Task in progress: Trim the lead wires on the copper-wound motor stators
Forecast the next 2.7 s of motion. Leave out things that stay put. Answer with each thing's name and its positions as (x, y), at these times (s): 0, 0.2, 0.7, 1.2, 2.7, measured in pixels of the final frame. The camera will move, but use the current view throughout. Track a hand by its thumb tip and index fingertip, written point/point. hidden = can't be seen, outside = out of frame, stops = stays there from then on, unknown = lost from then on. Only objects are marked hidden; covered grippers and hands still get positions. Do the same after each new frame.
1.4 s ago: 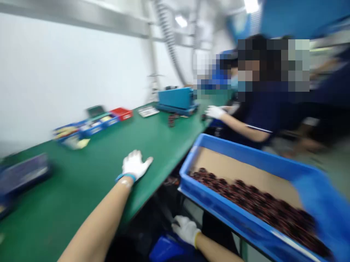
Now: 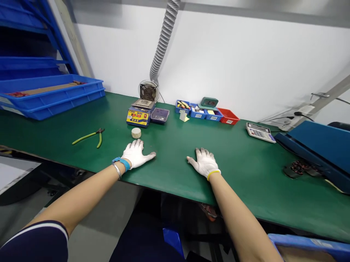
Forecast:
left hand: (155, 153)/(143, 141) (163, 155)/(153, 142) (168, 137)/(157, 130) (169, 137)/(165, 129) (144, 183)/(153, 177)
right hand: (188, 157)/(196, 149) (184, 151)/(191, 143) (177, 139)/(183, 133) (163, 137)/(165, 127) (147, 171)/(148, 149)

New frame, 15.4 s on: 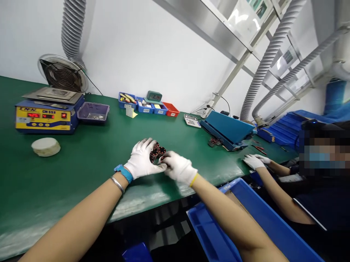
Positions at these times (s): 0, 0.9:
copper-wound stator: (164, 158) (173, 159)
left hand: (163, 165)/(156, 141) (161, 172)/(157, 145)
right hand: (163, 167)/(161, 162) (173, 156)/(175, 154)

